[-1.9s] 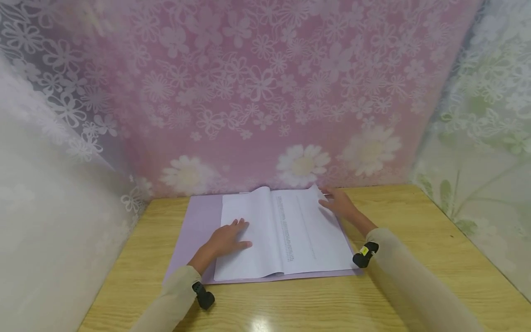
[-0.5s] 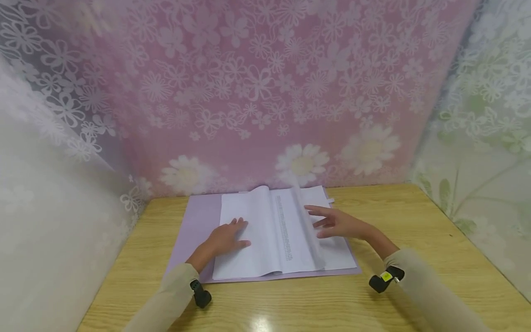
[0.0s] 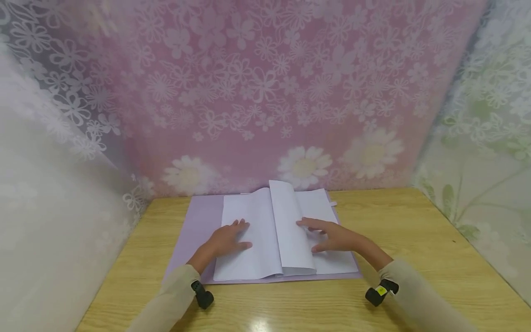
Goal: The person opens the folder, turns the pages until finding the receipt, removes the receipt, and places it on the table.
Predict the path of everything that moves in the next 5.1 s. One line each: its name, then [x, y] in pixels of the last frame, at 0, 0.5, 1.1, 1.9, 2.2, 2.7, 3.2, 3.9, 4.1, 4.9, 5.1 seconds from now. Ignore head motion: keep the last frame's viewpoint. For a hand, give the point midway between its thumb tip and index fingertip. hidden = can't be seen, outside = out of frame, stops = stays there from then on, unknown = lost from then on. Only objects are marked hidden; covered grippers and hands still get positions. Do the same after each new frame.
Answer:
white printed page: [292, 230] [284, 232] [266, 233] [254, 235] [251, 236] [250, 237] [250, 247] stops
white printed page: [322, 231] [322, 231] [322, 231] [322, 231] [322, 231] [322, 231] [322, 231] [322, 231] [313, 237] [323, 244] [325, 247]
left hand: [256, 233] [254, 230] [250, 224] [250, 221] [252, 224] [254, 228] [253, 233] stops
right hand: [309, 236] [307, 241] [298, 241] [289, 245] [283, 247] [277, 248] [284, 225] [324, 194] [325, 194] stops

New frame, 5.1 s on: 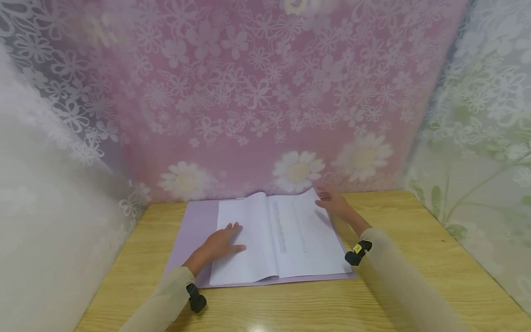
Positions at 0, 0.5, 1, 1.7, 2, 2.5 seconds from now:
white printed page: [307, 233] [308, 232] [305, 233] [293, 232] [284, 231] [274, 232]
right hand: [321, 194] [331, 199] [324, 218] [307, 237] [303, 241] [300, 241]

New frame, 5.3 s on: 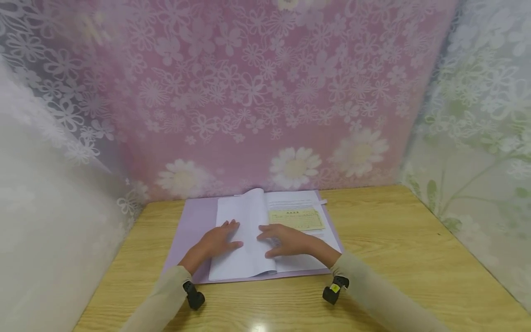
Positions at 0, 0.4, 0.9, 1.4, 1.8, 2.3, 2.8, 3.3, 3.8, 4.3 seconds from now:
right hand: [268, 247] [270, 242] [284, 227] [306, 213] [313, 212] [314, 213] stops

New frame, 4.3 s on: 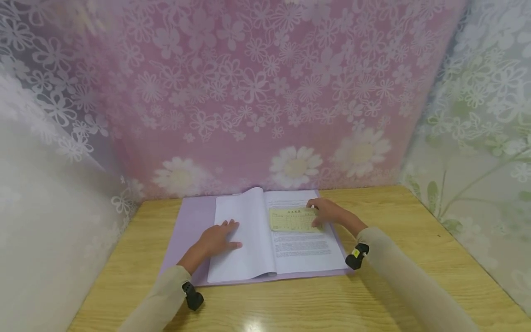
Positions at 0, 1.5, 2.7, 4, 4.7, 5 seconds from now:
yellow paper receipt: [295, 219] [327, 199] [357, 209] [359, 214] stops
right hand: [314, 217] [352, 192] [383, 201] [381, 210] stops

